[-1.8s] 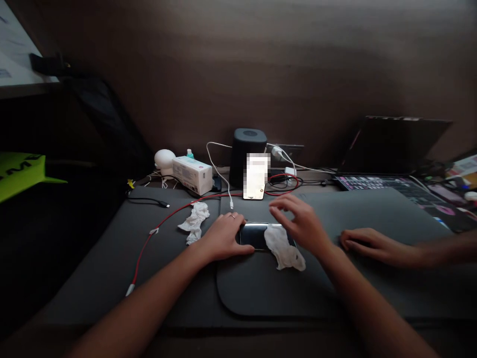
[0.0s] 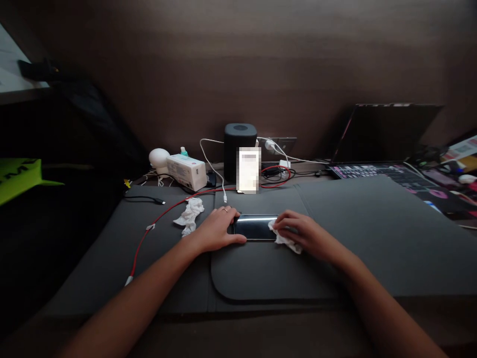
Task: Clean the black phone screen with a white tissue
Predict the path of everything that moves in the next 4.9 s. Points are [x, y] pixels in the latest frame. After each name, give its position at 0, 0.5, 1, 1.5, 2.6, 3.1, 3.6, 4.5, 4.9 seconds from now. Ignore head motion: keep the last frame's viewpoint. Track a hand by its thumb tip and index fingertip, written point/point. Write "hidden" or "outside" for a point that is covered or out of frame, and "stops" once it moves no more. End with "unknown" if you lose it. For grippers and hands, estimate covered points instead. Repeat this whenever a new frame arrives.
white tissue: [284, 237] [278, 230] [258, 226] [243, 235] [250, 218] [242, 226] [243, 216] [281, 231] [279, 233]
right hand: [276, 228]/[269, 230] [274, 224]/[269, 225] [253, 223]/[250, 226] [241, 228]/[240, 232] [253, 223]/[243, 221] [248, 227]/[243, 229] [247, 224]/[241, 225] [273, 223]/[272, 228] [268, 224]/[269, 230]

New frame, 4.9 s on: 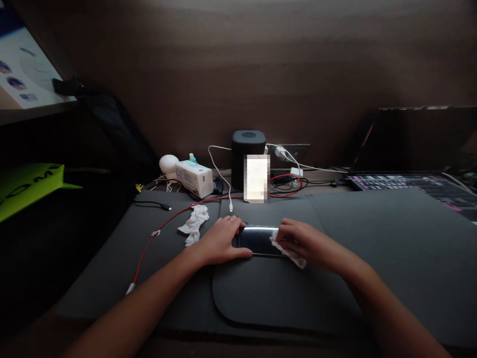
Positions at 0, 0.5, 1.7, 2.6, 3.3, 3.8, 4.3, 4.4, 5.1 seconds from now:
white tissue: [287, 250] [260, 248] [254, 232] [280, 242] [281, 239] [284, 250] [276, 238] [282, 236] [282, 236]
right hand: [276, 238]/[277, 246] [262, 239]/[261, 245] [259, 241]/[251, 241] [272, 239]/[269, 242] [275, 236]/[273, 242] [277, 239]/[275, 245] [275, 233]/[273, 237] stops

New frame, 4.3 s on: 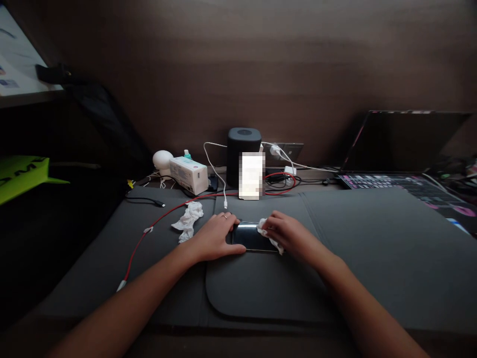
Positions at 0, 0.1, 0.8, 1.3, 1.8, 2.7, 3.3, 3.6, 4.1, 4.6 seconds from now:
white tissue: [269, 235] [275, 232] [275, 232] [275, 245] [264, 243] [256, 230] [249, 227] [242, 234] [247, 232] [258, 232]
right hand: [268, 229]/[267, 233] [271, 228]/[269, 233] [271, 229]/[268, 233] [266, 235]/[265, 239] [261, 236]/[260, 239] [259, 233]/[253, 236] [254, 232]/[247, 233] [248, 241]/[238, 241] [251, 239]/[243, 239] [261, 237]/[253, 240]

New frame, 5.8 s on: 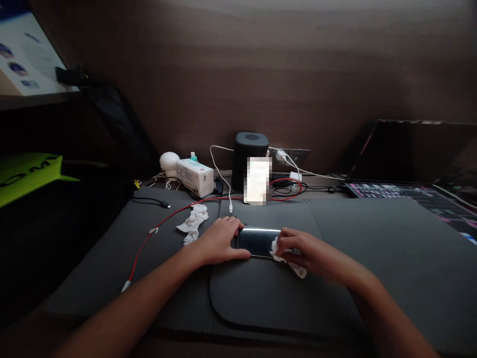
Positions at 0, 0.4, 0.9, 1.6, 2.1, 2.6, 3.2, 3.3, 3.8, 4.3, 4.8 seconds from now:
white tissue: [285, 258] [282, 255] [256, 253] [289, 243] [242, 239] [275, 233] [291, 254] [286, 262] [267, 252] [237, 239] [244, 240]
right hand: [277, 253]/[279, 261] [276, 250]/[275, 257] [250, 247]/[248, 252] [283, 238]/[282, 243] [247, 256]/[235, 247] [283, 244]/[273, 239] [280, 249]/[280, 253] [275, 253]/[278, 258] [267, 247]/[263, 252] [244, 271]/[232, 242] [247, 259]/[237, 251]

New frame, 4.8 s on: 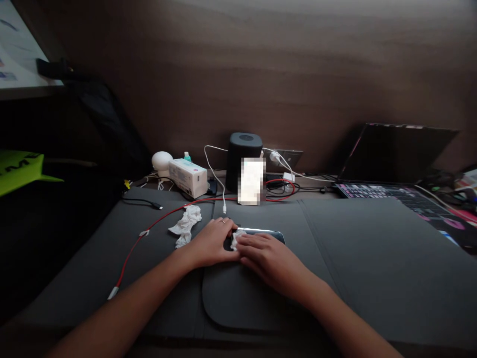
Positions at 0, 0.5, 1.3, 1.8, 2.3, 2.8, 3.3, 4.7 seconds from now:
white tissue: [238, 241] [268, 237] [275, 249] [262, 245] [248, 247] [237, 240] [251, 247] [270, 240]
right hand: [240, 260]/[230, 252] [273, 256]/[262, 244] [272, 263]/[263, 250] [266, 258]/[257, 237] [251, 271]/[242, 247] [244, 277]/[234, 244] [257, 265]/[245, 257] [269, 240]/[268, 246]

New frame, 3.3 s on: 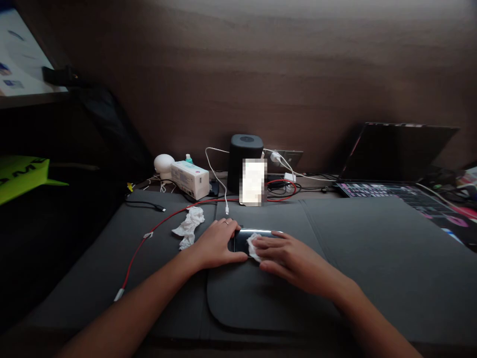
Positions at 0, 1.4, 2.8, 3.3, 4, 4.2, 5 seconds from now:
white tissue: [255, 248] [274, 240] [250, 241] [250, 247] [248, 240] [250, 248] [259, 246]
right hand: [261, 265]/[249, 258] [273, 240]/[272, 246] [259, 262]/[252, 253] [256, 268]/[248, 260] [256, 265]/[248, 254] [259, 268]/[251, 259] [262, 254]/[261, 259]

